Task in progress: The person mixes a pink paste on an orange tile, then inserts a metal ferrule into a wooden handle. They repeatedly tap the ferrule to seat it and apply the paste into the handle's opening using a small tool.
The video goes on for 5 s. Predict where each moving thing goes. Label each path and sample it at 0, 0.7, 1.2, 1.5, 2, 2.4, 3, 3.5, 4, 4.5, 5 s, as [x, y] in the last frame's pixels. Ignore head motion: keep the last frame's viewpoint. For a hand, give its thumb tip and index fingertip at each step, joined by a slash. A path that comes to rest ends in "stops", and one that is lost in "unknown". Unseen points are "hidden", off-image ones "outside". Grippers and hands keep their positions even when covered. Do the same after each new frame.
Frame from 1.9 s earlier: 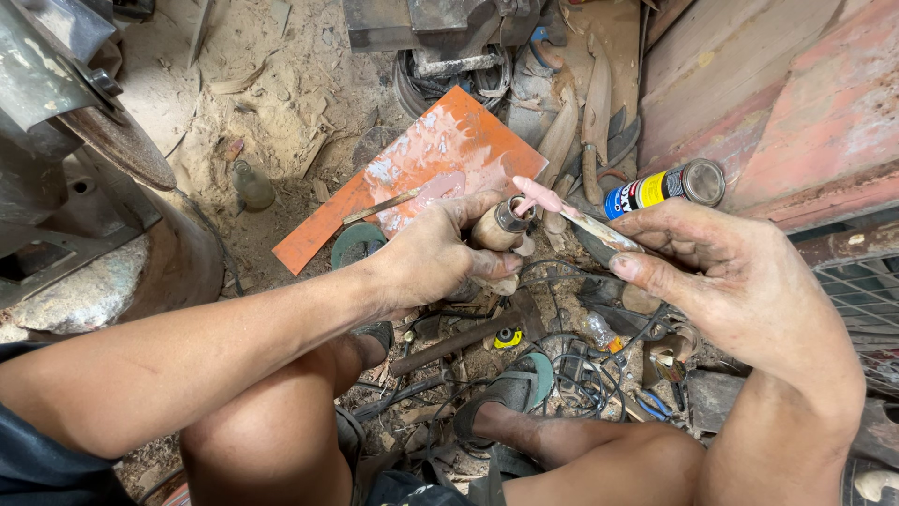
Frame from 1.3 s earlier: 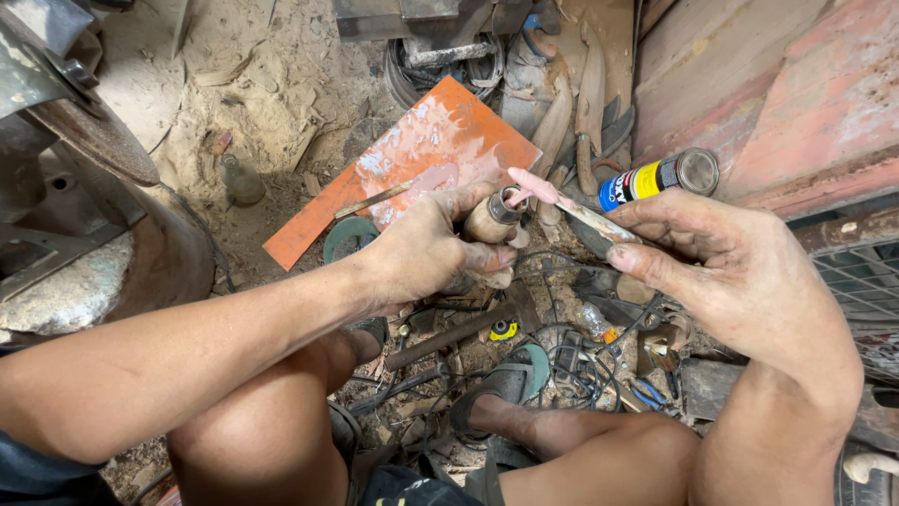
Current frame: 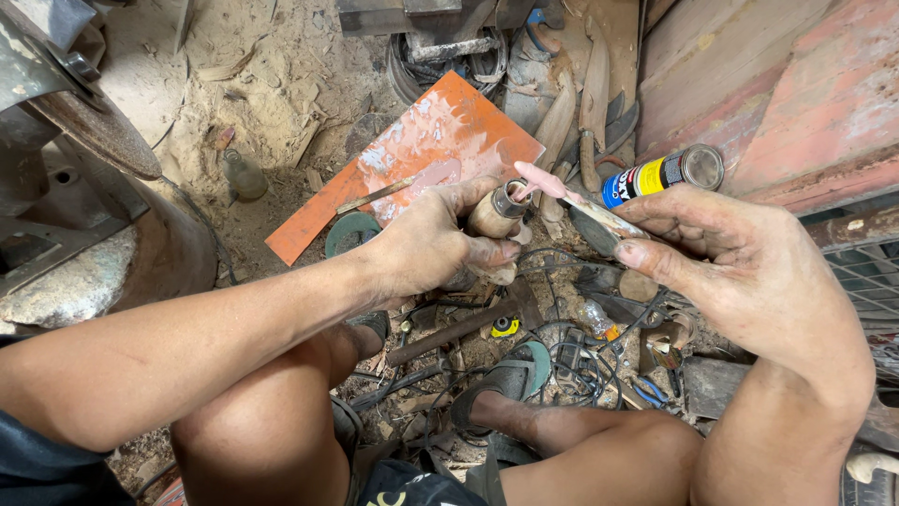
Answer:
flat applicator stick with pink-coated tip: [579, 202] [581, 201] [585, 201] [586, 200] [586, 200] [585, 202] [578, 199] [579, 196] [572, 201] [571, 194] [561, 207]
left hand: [510, 256]/[529, 200] [512, 256]/[526, 215] [513, 257]/[529, 214] [517, 257]/[534, 214] [517, 258]/[532, 218] [517, 259]/[531, 219] [515, 260]/[532, 213] [515, 254]/[534, 206] [513, 253]/[529, 211] [515, 255]/[532, 214] [513, 256]/[536, 197]
right hand: [632, 253]/[621, 215] [638, 253]/[627, 218] [637, 254]/[624, 212] [640, 255]/[627, 212] [636, 253]/[624, 213] [636, 253]/[625, 216] [633, 245]/[623, 217] [626, 247]/[629, 209] [624, 229]/[609, 214] [616, 229]/[597, 211] [587, 248]/[594, 205]

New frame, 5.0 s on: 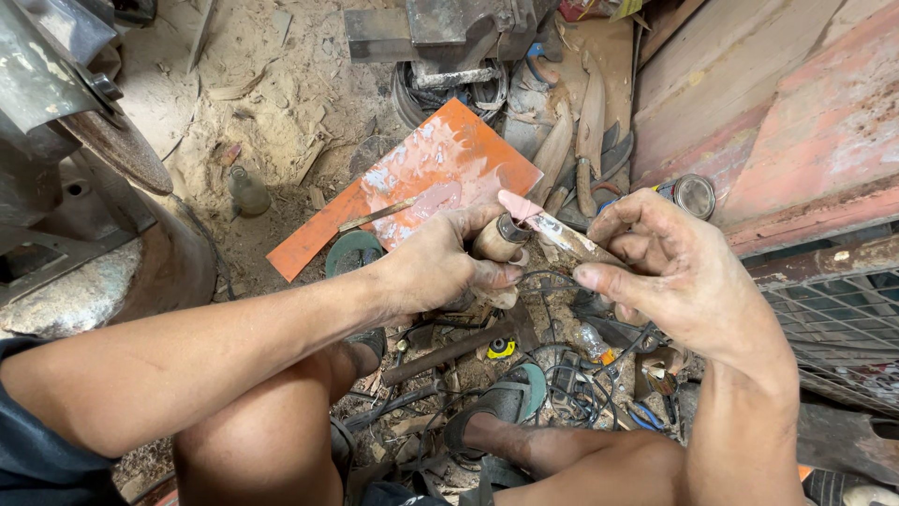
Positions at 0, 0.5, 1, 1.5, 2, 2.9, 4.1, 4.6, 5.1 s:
wooden handle with metal ferrule: [497, 242] [496, 241] [432, 199] [419, 198] [418, 198] [421, 192] [414, 186] [416, 194] [429, 208]
flat applicator stick with pink-coated tip: [558, 233] [561, 228] [515, 202] [486, 221] [475, 229] [464, 241] [479, 213] [496, 207] [540, 166]
left hand: [511, 280]/[534, 223] [510, 279]/[530, 234] [456, 235]/[466, 200] [444, 233]/[448, 194] [442, 231]/[446, 195] [444, 232]/[450, 189] [437, 219]/[446, 185] [435, 226]/[442, 195] [449, 235]/[448, 213]
right hand: [583, 274]/[589, 233] [602, 250]/[583, 237] [527, 225]/[528, 212] [497, 230]/[496, 220] [485, 237]/[481, 228] [465, 253]/[466, 247] [486, 235]/[491, 221] [495, 224]/[500, 211] [553, 196]/[550, 184]

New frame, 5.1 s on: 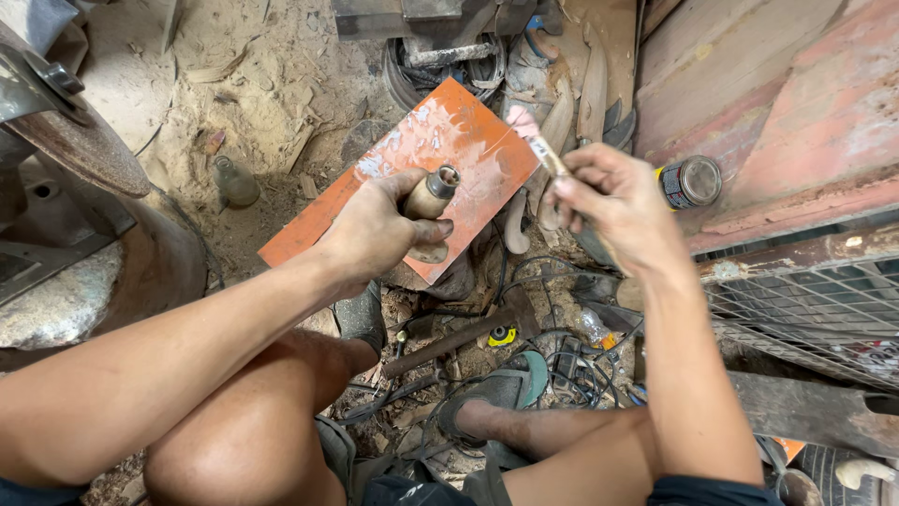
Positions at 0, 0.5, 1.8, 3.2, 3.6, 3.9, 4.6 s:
wooden handle with metal ferrule: [427, 201] [474, 208] [498, 214] stops
flat applicator stick with pink-coated tip: [545, 153] [561, 198] [612, 207] [605, 207] stops
left hand: [449, 230]/[448, 205] [493, 246]/[500, 209] [517, 254]/[529, 220] [515, 256]/[520, 227] stops
right hand: [559, 186]/[555, 172] [585, 234]/[579, 213] [636, 241]/[635, 207] stops

